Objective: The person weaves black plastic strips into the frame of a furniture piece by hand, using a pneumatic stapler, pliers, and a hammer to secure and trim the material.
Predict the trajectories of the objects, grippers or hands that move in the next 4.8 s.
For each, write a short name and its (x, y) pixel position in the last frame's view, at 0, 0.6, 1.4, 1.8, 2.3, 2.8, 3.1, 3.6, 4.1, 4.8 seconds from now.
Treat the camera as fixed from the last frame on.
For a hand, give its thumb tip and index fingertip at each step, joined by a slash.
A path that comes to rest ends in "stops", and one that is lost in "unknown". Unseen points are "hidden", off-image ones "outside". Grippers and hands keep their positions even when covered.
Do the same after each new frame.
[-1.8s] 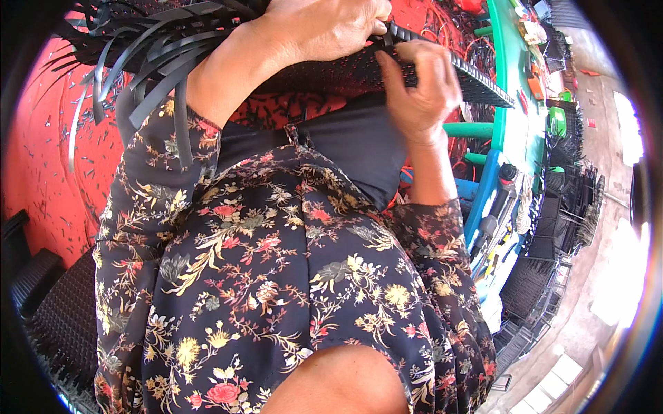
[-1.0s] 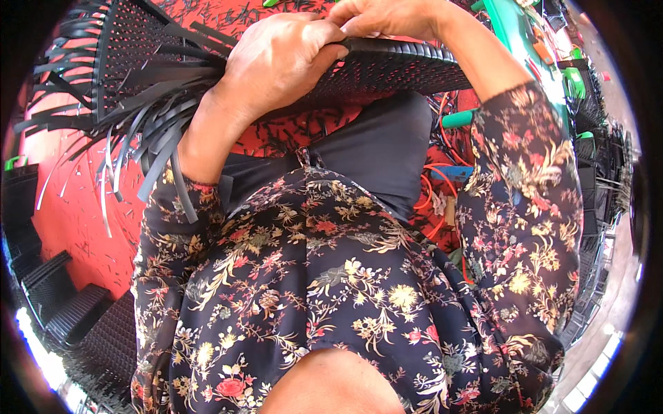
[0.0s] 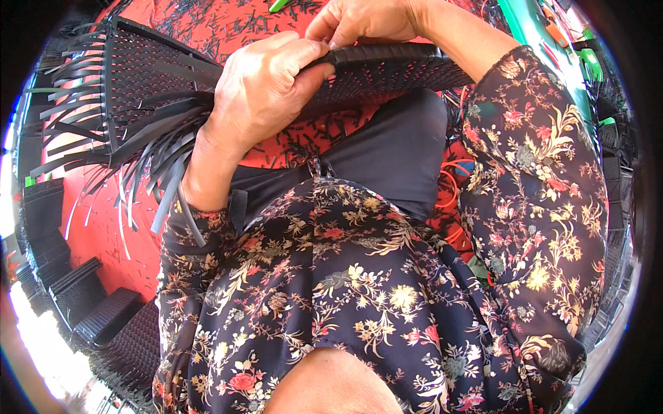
black woven furniture frame: (300, 83) (295, 81) (300, 91) (291, 88) (290, 88) (289, 93) (291, 91) (297, 91) (297, 84) (291, 75)
left hand: (326, 72)/(319, 59) (318, 78)/(322, 55) (293, 86)/(310, 60) (290, 82)/(300, 58) (309, 63)/(299, 58) (303, 64)/(283, 75) (301, 69)/(295, 70) (298, 69)/(292, 69) (292, 71)/(288, 54) (314, 53)/(290, 35)
right hand: (328, 61)/(305, 66) (335, 71)/(318, 75) (333, 64)/(325, 64) (326, 60)/(322, 59) (326, 54)/(325, 50) (312, 56)/(310, 51) (318, 53)/(317, 52) (317, 49)/(318, 47) (312, 41)/(313, 39) (313, 27)/(315, 25)

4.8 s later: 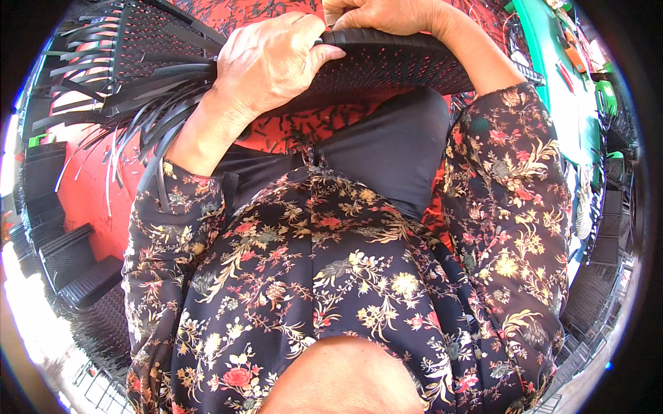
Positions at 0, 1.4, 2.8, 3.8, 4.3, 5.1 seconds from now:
black woven furniture frame: (306, 70) (273, 82) (267, 81) (285, 84) (263, 91) (284, 63)
left hand: (333, 55)/(314, 34) (349, 72)/(326, 58) (348, 68)/(326, 55) (352, 61)/(328, 48) (348, 70)/(328, 56) (344, 168)/(360, 155)

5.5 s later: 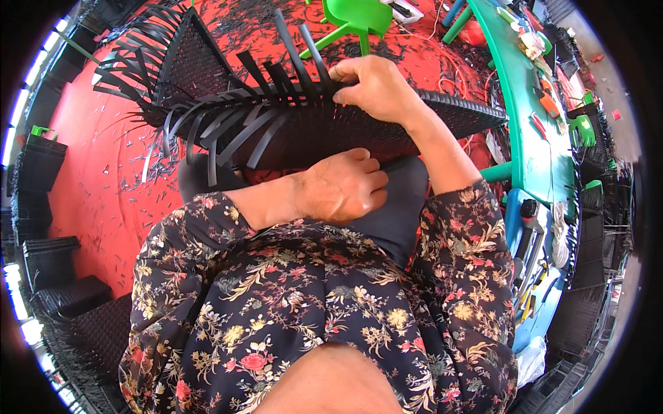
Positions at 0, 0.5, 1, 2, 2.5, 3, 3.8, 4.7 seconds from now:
black woven furniture frame: (306, 124) (302, 125) (313, 124) (308, 138) (312, 131) (322, 134) stops
left hand: (363, 205)/(365, 194) (368, 154)/(373, 139) (336, 93)/(342, 78) (361, 117)/(353, 104) (352, 120)/(354, 103) (355, 116)/(373, 100) (340, 112)/(357, 99) (339, 111)/(361, 95)
right hand: (339, 97)/(334, 79) (342, 76)/(352, 80) (366, 72)/(370, 77) (385, 47)/(385, 62) (354, 48)/(364, 54) (357, 79)/(364, 79) (349, 65)/(351, 68) (353, 78)/(341, 81)

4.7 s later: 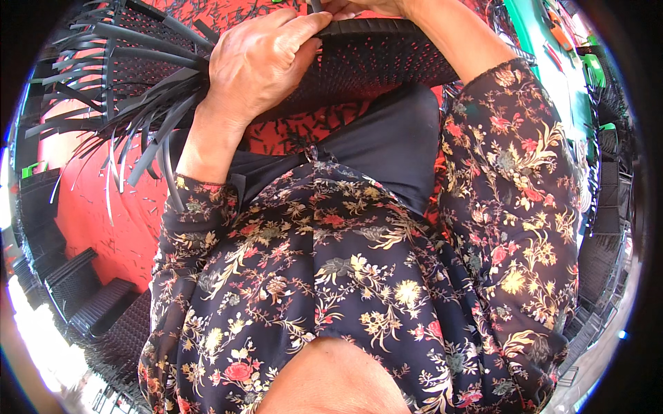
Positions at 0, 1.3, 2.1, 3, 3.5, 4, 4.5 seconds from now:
black woven furniture frame: (295, 70) (283, 76) (286, 84) (280, 94) (290, 80) (299, 72) (304, 60)
left hand: (308, 41)/(333, 16) (291, 47)/(321, 17) (304, 63)/(316, 36) (339, 54)/(323, 47) (327, 40)/(307, 30) (312, 18)/(295, 16) outside
right hand: (323, 2)/(307, 7) (318, 64)/(304, 53) (316, 116)/(333, 114) (312, 8)/(335, 34) outside outside outside

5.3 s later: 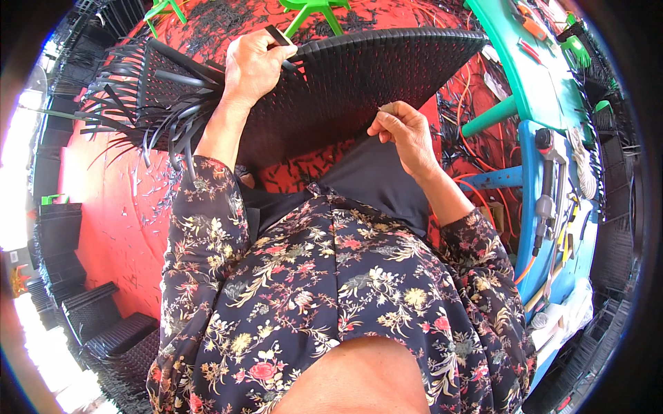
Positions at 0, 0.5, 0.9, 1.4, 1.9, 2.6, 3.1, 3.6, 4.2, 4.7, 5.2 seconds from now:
black woven furniture frame: (306, 101) (286, 91) (299, 91) (308, 84) (281, 101) (306, 96) (315, 97) (323, 94) (338, 93) (333, 95) (331, 86)
grey pneumatic stapler: (548, 178) (548, 178) (548, 178) (548, 178) (550, 158) (425, 68) (328, 76) (310, 85) (317, 109) (353, 108) (569, 159)
left hand: (291, 47)/(287, 46) (298, 48)/(280, 51) (309, 49)/(292, 50) (299, 53)/(279, 58) (318, 52)/(297, 54) (332, 43)/(317, 45) (353, 44)/(326, 41) (346, 37)/(334, 38) (346, 29)/(340, 28) (348, 32)/(332, 34) (306, 44)/(292, 48)
right hand: (380, 112)/(375, 116) (377, 115)/(375, 119) (425, 143)/(422, 147) (549, 175)/(559, 173) (537, 170)/(552, 169) (479, 122)/(472, 108) (438, 101)/(428, 83) (438, 88)/(416, 69) (440, 78)/(425, 77) (497, 94)/(487, 96) (543, 153)/(553, 147)

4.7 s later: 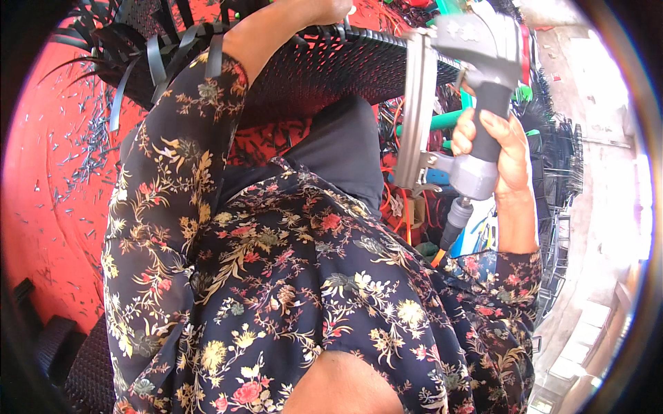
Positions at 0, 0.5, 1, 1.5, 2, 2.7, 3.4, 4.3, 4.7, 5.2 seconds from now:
black woven furniture frame: (295, 70) (306, 60) (288, 55) (262, 56) (252, 63) (250, 54) (253, 53) (249, 55) (252, 50) (254, 53)
grey pneumatic stapler: (477, 98) (525, 178) (522, 197) (517, 176) (517, 176) (517, 176) (517, 176) (517, 176) hidden hidden
yellow-handled pliers: (502, 219) (502, 219) (502, 219) (502, 219) (518, 180) (388, 38) (379, 26) (377, 32) (372, 28) (347, 23)
left hand: (335, 14)/(318, 11) (300, 11)/(281, 10) outside (291, 22)/(275, 21) (295, 31)/(285, 18) (292, 35)/(278, 14) (295, 34)/(278, 15) (303, 26)/(283, 17) (300, 5)/(279, 6) (296, 7)/(290, 4)
right hand: (485, 112)/(472, 110) (482, 164)/(491, 160) (495, 184)/(505, 186) (472, 234)/(485, 237) (517, 192)/(524, 192) (387, 67)/(404, 31) (380, 53)/(396, 17) (382, 58)/(395, 23) (381, 49)/(392, 22) (362, 41)/(371, 13)

